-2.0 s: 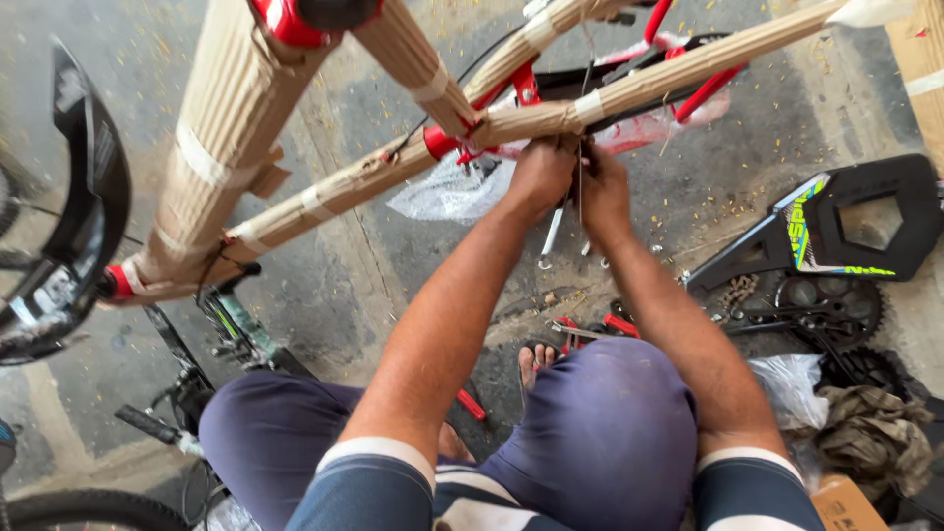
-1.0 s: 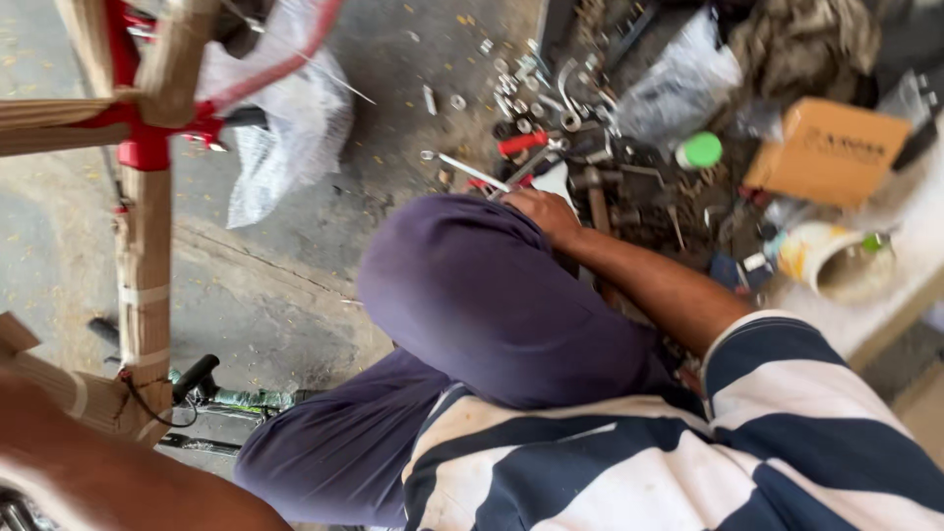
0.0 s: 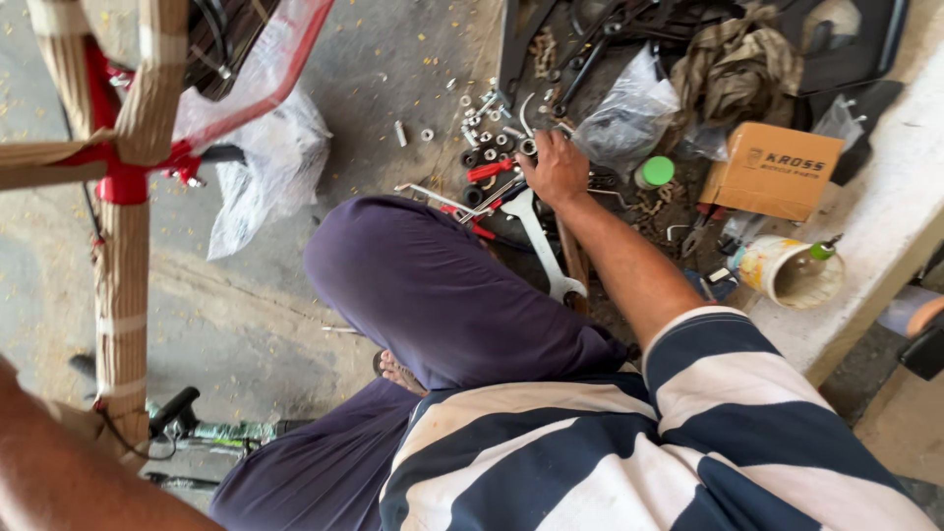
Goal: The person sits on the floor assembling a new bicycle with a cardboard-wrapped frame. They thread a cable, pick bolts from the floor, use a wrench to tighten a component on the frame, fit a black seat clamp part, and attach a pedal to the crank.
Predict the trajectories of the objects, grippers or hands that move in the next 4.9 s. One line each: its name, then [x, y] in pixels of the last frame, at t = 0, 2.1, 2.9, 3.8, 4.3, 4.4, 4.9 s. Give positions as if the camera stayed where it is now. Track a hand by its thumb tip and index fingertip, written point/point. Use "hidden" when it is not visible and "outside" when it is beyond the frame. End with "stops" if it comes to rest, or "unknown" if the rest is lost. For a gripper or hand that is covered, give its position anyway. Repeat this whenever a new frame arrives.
black metal bracket with ring hole: hidden hidden hidden [490, 137] [400, 225] [397, 254] [282, 412]
right hand: [511, 148]/[534, 126] [683, 228]/[681, 220] [602, 265]/[602, 260] [601, 115]/[642, 96] [506, 270]/[510, 254] [489, 318]/[496, 300] [556, 132]/[561, 119]

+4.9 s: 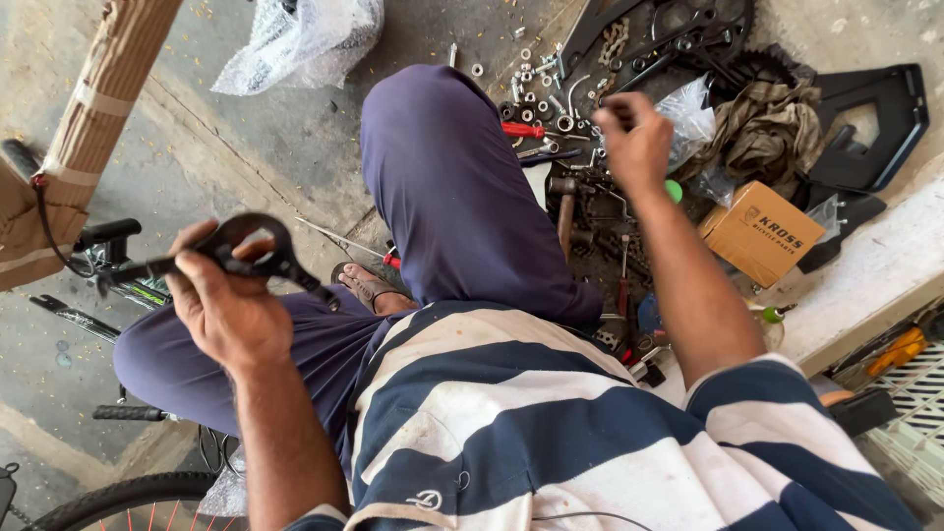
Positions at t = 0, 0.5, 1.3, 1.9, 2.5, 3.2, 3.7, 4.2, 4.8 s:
black metal bracket with ring hole: [248, 248] [291, 244] outside outside outside outside outside outside outside
round threaded bottom bracket cup: [619, 115] [586, 66] outside outside outside outside outside outside outside
left hand: [183, 257]/[198, 224] [261, 249]/[268, 229] unknown
right hand: [596, 105]/[604, 96] [534, 110]/[566, 106] outside outside outside outside outside outside outside

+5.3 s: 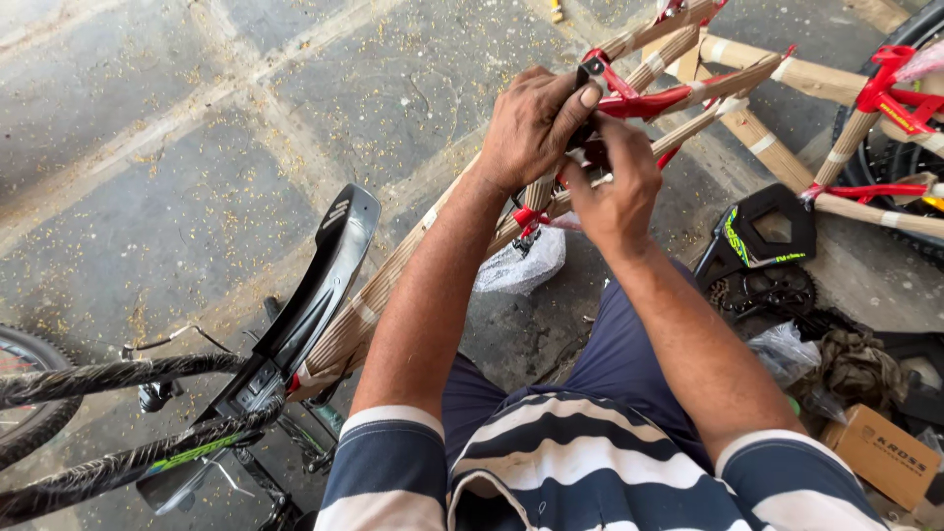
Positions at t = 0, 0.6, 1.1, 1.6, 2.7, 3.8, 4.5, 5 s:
black metal bracket with ring hole: [584, 111] [593, 101] [599, 97] [601, 100] [591, 94] [585, 110] [584, 97] [586, 96]
left hand: [594, 94]/[576, 104] [596, 99]/[586, 94] [602, 98]/[591, 93] [604, 98]/[589, 97] [601, 97]/[580, 102] [586, 105]/[586, 96] [586, 106]/[579, 103] [588, 100]/[580, 104]
right hand: [570, 153]/[588, 121] [572, 153]/[588, 124] [580, 146]/[598, 117] [581, 134]/[594, 123] [568, 153]/[579, 119] [570, 159]/[582, 124] [568, 153]/[575, 131] [569, 150]/[589, 111]

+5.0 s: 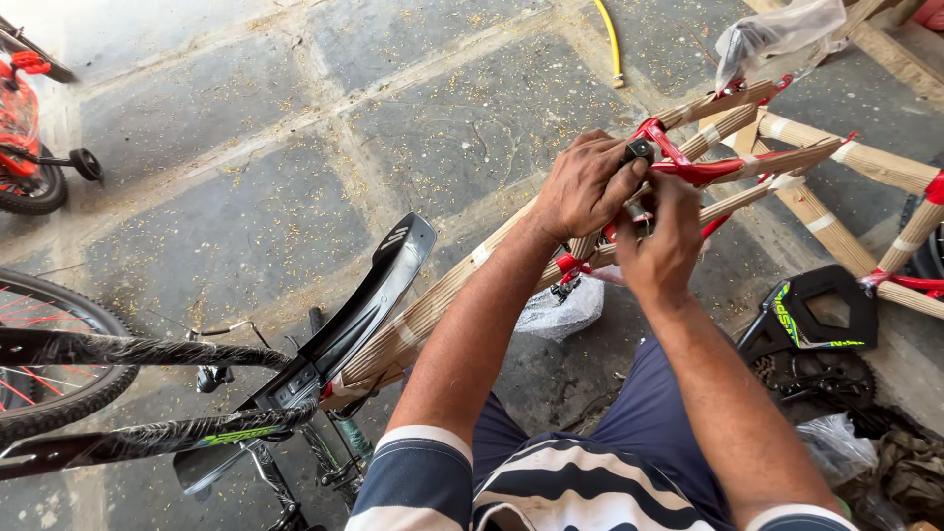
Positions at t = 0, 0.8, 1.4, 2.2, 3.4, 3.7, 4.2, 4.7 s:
black metal bracket with ring hole: [639, 162] [626, 168] [623, 185] [619, 194] [621, 191] [621, 188] [552, 195] [534, 190]
large flat silver wrench: hidden hidden hidden hidden hidden hidden [748, 495] [704, 486]
left hand: [641, 166]/[633, 168] [634, 171]/[641, 164] [655, 155]/[615, 170] [666, 154]/[628, 168] [668, 151]/[626, 166] [668, 149]/[626, 167] [543, 238]/[529, 170] [521, 234]/[517, 182]
right hand: [618, 209]/[641, 176] [616, 210]/[635, 186] [604, 208]/[625, 184] [608, 208]/[631, 180] [607, 209]/[630, 185] [607, 208]/[626, 189] [736, 358]/[752, 347] [701, 493]/[708, 489]

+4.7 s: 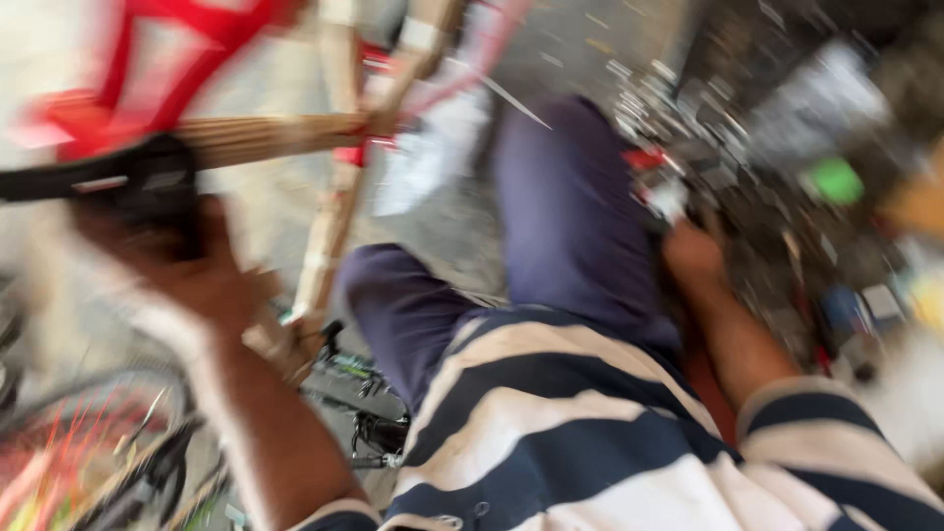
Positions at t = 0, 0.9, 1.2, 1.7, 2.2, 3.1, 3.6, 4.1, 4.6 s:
black metal bracket with ring hole: [140, 174] [168, 121] [181, 126] [181, 126] [181, 126] [191, 106] [206, 105] [203, 104] [142, 148]
large flat silver wrench: [676, 214] outside [396, 160] [342, 233] [379, 277] [275, 194] [170, 75] [390, 142] [283, 238]
round threaded bottom bracket cup: hidden hidden hidden hidden hidden [274, 61] [227, 108] stops
left hand: [212, 212]/[92, 200] [140, 230]/[90, 99] [116, 230]/[90, 133] [331, 247]/[398, 191] [405, 275]/[402, 260] [213, 202]/[149, 175] [218, 193]/[157, 167] [197, 193]/[158, 166] [162, 237]/[135, 201]
right hand: [671, 226]/[681, 215] [702, 18]/[698, 13] [426, 140]/[426, 147] [404, 118]/[405, 133] [414, 256]/[409, 224] [325, 152]/[324, 167] [303, 16]/outside [389, 67]/[430, 93] [313, 176]/[302, 182]

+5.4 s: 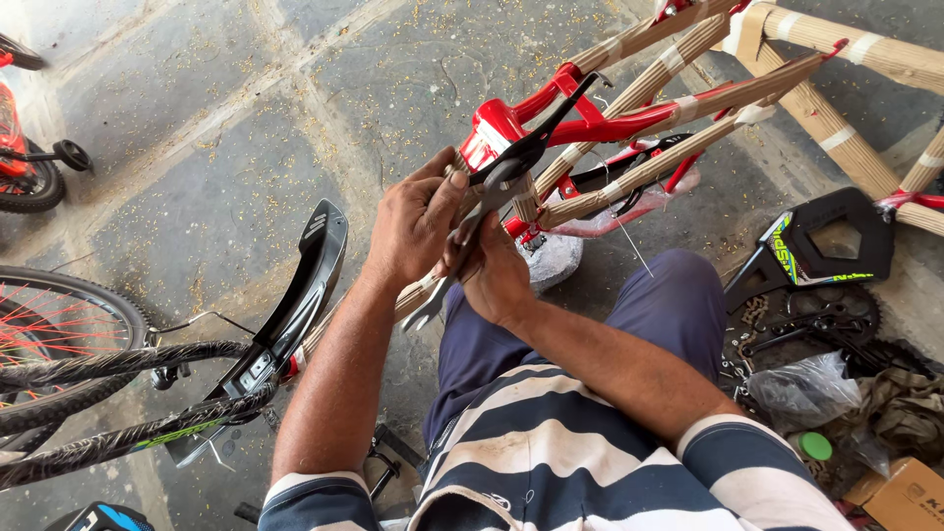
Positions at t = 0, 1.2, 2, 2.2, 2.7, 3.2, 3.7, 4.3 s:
black metal bracket with ring hole: [522, 152] [520, 170] [520, 183] [527, 174] [518, 170] [495, 186] [489, 185] [465, 185]
large flat silver wrench: [465, 243] [555, 257] [363, 198] [386, 177] [383, 200] [414, 238] [411, 240] [420, 253]
round threaded bottom bracket cup: [512, 171] [522, 178] [516, 192] [523, 184] [515, 181] [518, 181] [516, 181] [511, 187]
left hand: [458, 175]/[454, 206] [507, 307]/[467, 274] [391, 205]/[376, 203] [418, 193]/[412, 179] [412, 210]/[399, 215] [413, 244]/[400, 255] [414, 258]/[390, 268] [424, 262]/[403, 268]
right hand: [500, 213]/[467, 224] [562, 256]/[539, 265] [548, 184]/[564, 167] [542, 172]/[556, 160] [538, 167]/[556, 141] [526, 77]/[493, 117] [509, 59]/[508, 117] [434, 105]/[463, 142]

